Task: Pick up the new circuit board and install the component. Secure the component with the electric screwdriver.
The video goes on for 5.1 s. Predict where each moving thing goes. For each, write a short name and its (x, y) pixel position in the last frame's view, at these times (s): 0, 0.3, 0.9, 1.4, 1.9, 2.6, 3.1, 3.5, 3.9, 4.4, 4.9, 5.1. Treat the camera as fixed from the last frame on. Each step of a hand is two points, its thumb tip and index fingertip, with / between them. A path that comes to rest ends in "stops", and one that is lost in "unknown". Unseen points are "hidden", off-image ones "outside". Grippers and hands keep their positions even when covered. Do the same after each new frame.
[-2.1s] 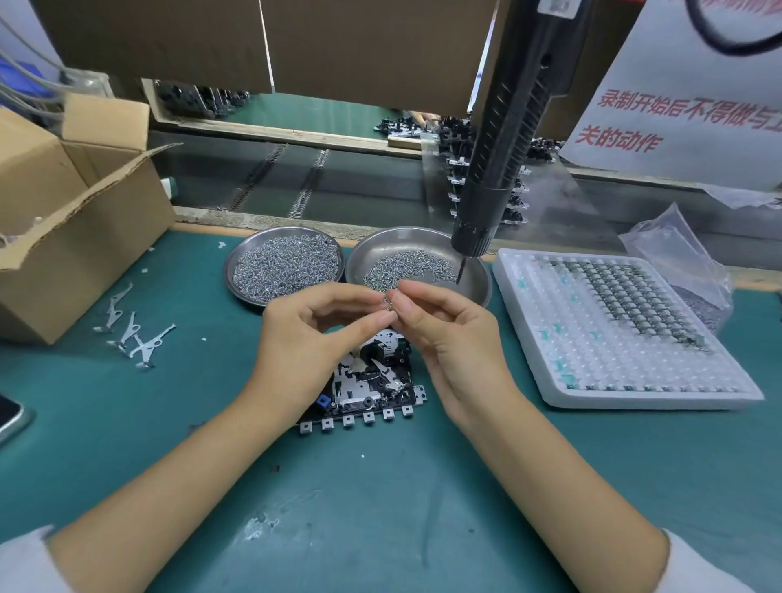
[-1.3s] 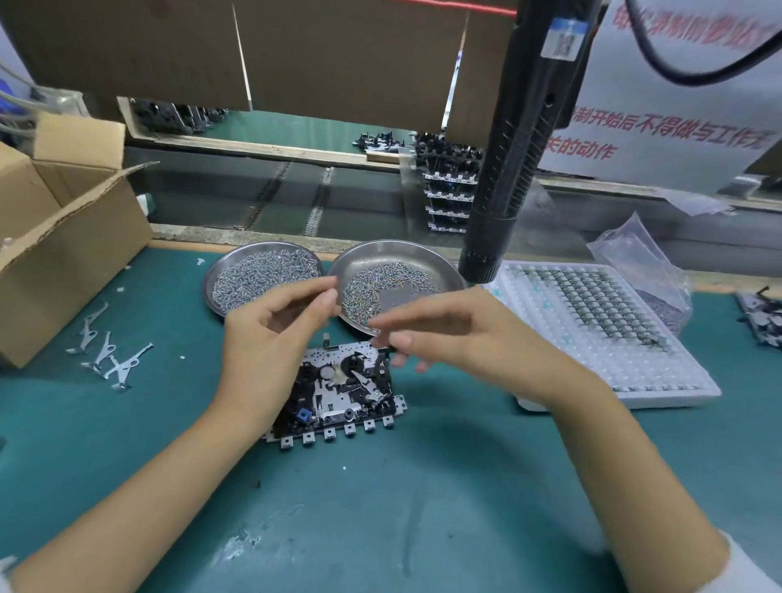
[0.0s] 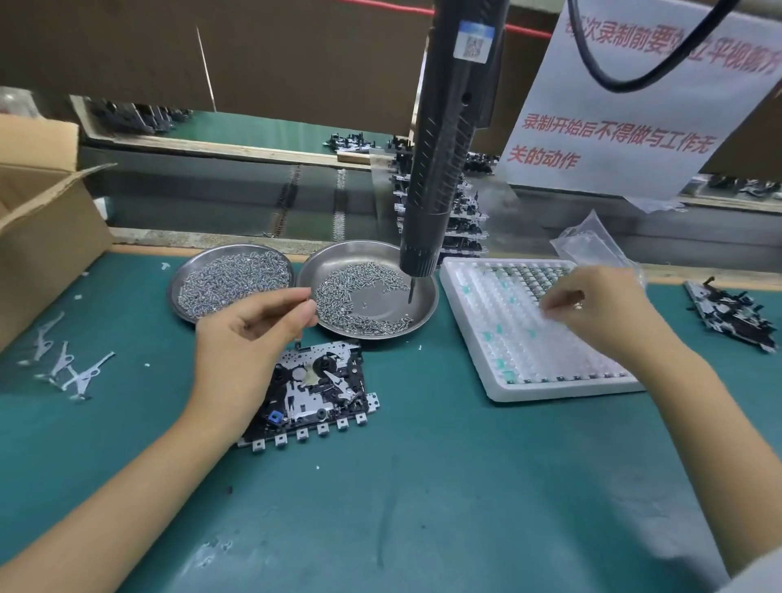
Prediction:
black electric screwdriver: (448, 125) (448, 125) (448, 125) (448, 125) (448, 125) (448, 125) (448, 125) (448, 125) (448, 125) (445, 116) (359, 227) (361, 224)
small green and silver component: (542, 307) (372, 346) (352, 331) (352, 329) (337, 338) (287, 366) (296, 404) (297, 408) (306, 408) (311, 407) (302, 412) (302, 412)
left hand: (312, 305)/(310, 288) (332, 323)/(335, 300) (346, 339)/(350, 323) (346, 339)/(351, 320) (340, 344)/(340, 329) (271, 361)/(291, 361) (293, 422)/(311, 382) (307, 422)/(313, 377) (311, 422)/(314, 399) (312, 424)/(319, 397) (311, 424)/(317, 398) (312, 424)/(312, 398)
right hand: (556, 313)/(545, 317) (380, 357)/(383, 348) (354, 338)/(353, 318) (356, 337)/(353, 317) (343, 347)/(335, 322) (307, 415)/(299, 405) (313, 418)/(297, 412) (315, 414)/(301, 404) (389, 304)/(405, 262) (397, 155)/(439, 121) (300, 249)/(324, 239) (299, 250)/(324, 249)

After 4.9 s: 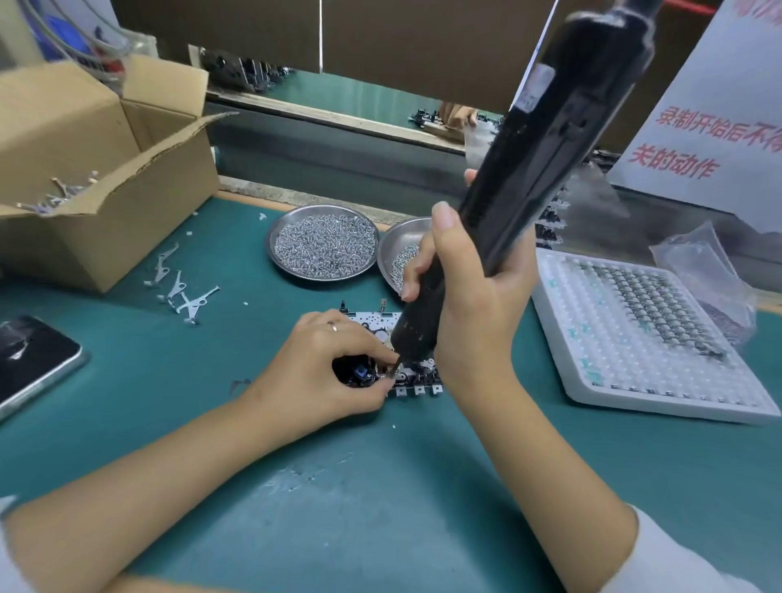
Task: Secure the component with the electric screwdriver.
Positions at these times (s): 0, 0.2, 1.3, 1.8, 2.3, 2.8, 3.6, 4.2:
black and silver mechanism board: (381, 353) (381, 353) (381, 353) (381, 353) (381, 353) (388, 354) (382, 355) (480, 440)
black electric screwdriver: (519, 190) (514, 188) (519, 184) (516, 191) (587, 99) stops
left hand: (394, 385)/(403, 361) (395, 385)/(396, 361) (393, 383)/(396, 362) (391, 384)/(398, 360) (389, 377)/(394, 358) (393, 376)/(371, 374) (354, 328)/(358, 320) (479, 452)/(474, 408)
right hand: (431, 210)/(458, 203) (429, 211)/(452, 214) (427, 212)/(455, 221) (434, 213)/(460, 219) (433, 325)/(421, 338) (413, 345)/(407, 350) (352, 389)/(366, 328) (431, 497)/(424, 468)

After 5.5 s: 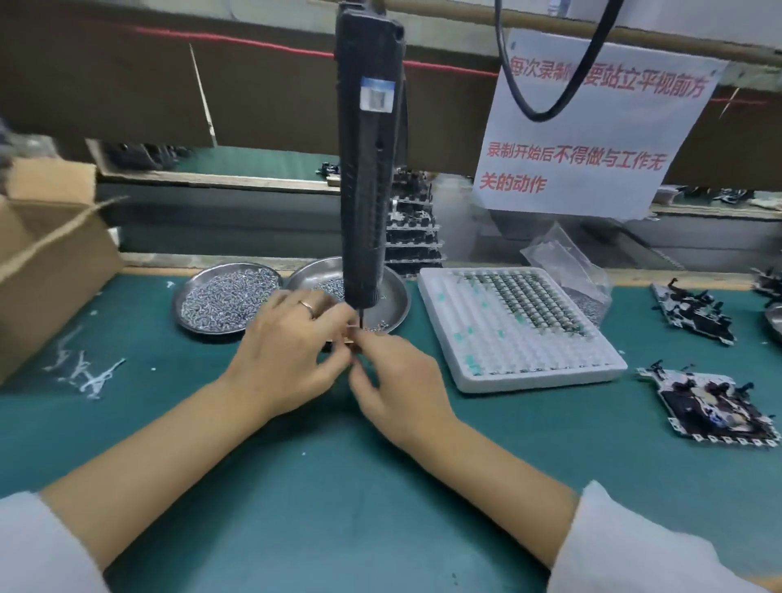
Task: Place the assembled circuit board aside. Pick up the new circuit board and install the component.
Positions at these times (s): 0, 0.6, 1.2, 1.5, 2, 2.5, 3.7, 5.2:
black and silver mechanism board: (409, 190) (409, 182) (341, 200) (297, 335) (275, 405) (279, 396) stops
flat silver lever: (100, 380) (100, 380) (100, 380) (100, 380) (100, 380) (98, 376) (285, 377) (289, 408)
left hand: (340, 332)/(339, 323) (383, 221)/(393, 212) (311, 219)/(308, 185) (259, 362)/(252, 347) (273, 448)/(255, 406) (112, 392)/(92, 393) (287, 388)/(290, 379) (288, 406)/(285, 386)
right hand: (353, 362)/(342, 333) (354, 331)/(356, 288) (359, 328)/(361, 285) (361, 321)/(352, 298) (276, 434)/(273, 387) (283, 423)/(281, 387) (303, 375)/(294, 365) (303, 406)/(299, 396)

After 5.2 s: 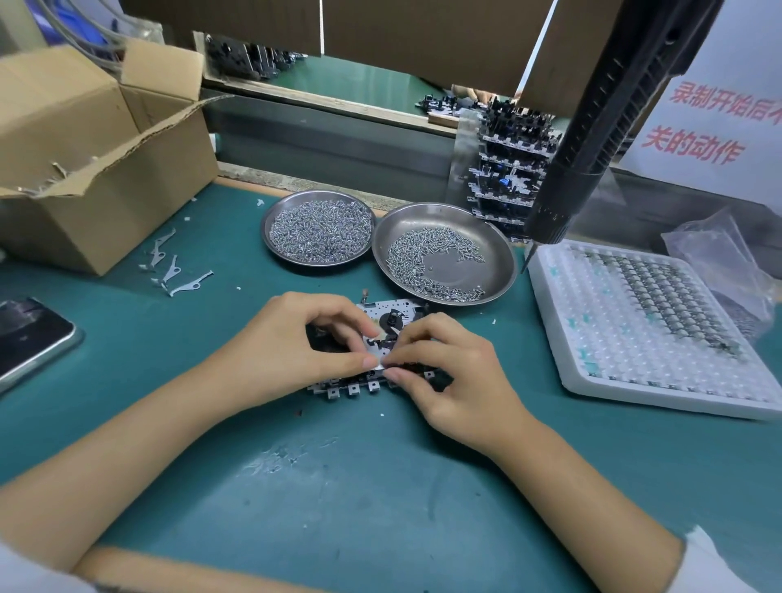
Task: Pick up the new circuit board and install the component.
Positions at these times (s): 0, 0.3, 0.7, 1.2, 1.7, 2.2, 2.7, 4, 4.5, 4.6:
flat silver lever: (378, 364) (378, 364) (381, 359) hidden hidden hidden hidden (408, 338) stops
left hand: (377, 362)/(378, 340) (376, 360)/(377, 328) (378, 359)/(384, 315) (366, 289)/(367, 282) (324, 244)/(327, 239) (328, 229)/(323, 226) (321, 235)/(325, 229) (409, 276)/(415, 256) (442, 287)/(421, 272) (441, 287)/(418, 276)
right hand: (390, 364)/(386, 352) (394, 358)/(392, 358) (395, 351)/(391, 355) (405, 333)/(398, 340) (402, 334)/(398, 341) (403, 332)/(396, 339) (403, 331)/(396, 340) (416, 316)/(419, 289) (430, 309)/(437, 285) (432, 309)/(438, 292)

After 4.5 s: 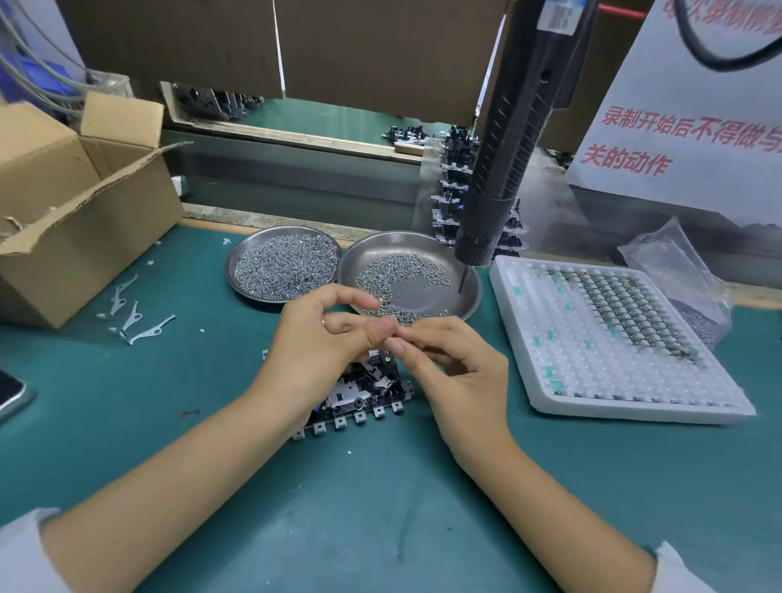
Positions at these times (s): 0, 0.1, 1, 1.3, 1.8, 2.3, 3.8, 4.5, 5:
left hand: (398, 319)/(380, 304) (398, 319)/(377, 308) (404, 329)/(418, 334) (404, 333)/(418, 338) (405, 336)/(417, 342) (302, 272)/(305, 269) (348, 306)/(348, 292) (365, 323)/(356, 302) (368, 319)/(359, 294)
right hand: (390, 341)/(395, 317) (393, 340)/(396, 324) (419, 326)/(410, 325) (424, 326)/(415, 328) (420, 322)/(410, 334) (421, 317)/(417, 327) (410, 313)/(407, 309) (400, 297)/(401, 279) (379, 317)/(377, 307)

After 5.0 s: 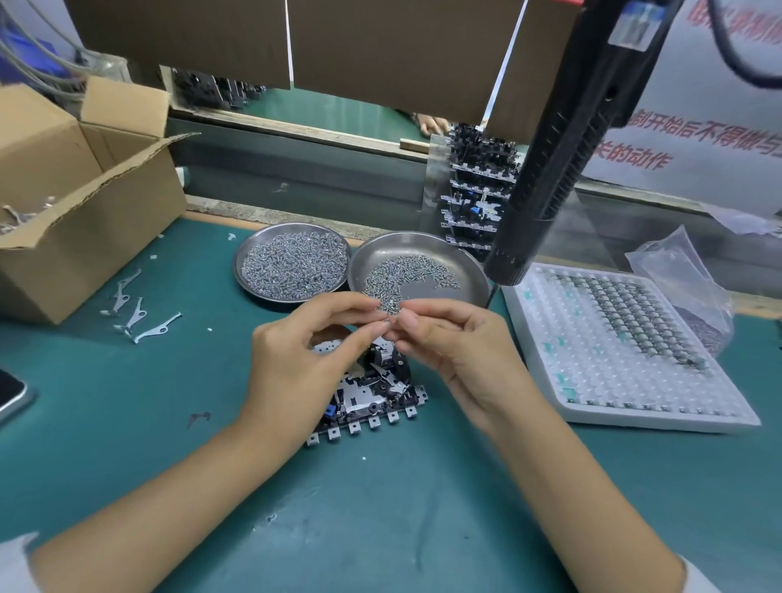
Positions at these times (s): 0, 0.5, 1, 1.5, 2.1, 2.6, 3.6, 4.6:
small green and silver component: hidden hidden hidden hidden (570, 276) (458, 336) (406, 336) (331, 364)
left hand: (389, 325)/(380, 299) (390, 329)/(385, 301) (397, 337)/(406, 302) (350, 292)/(358, 279) (359, 300)/(357, 285) (388, 323)/(395, 303) (402, 343)/(411, 328) (325, 363)/(336, 357)
right hand: (400, 323)/(397, 312) (401, 324)/(395, 314) (403, 336)/(383, 319) (592, 284)/(582, 278) (591, 276)/(568, 275) (466, 348)/(473, 342) (408, 348)/(404, 322) (364, 409)/(355, 393)

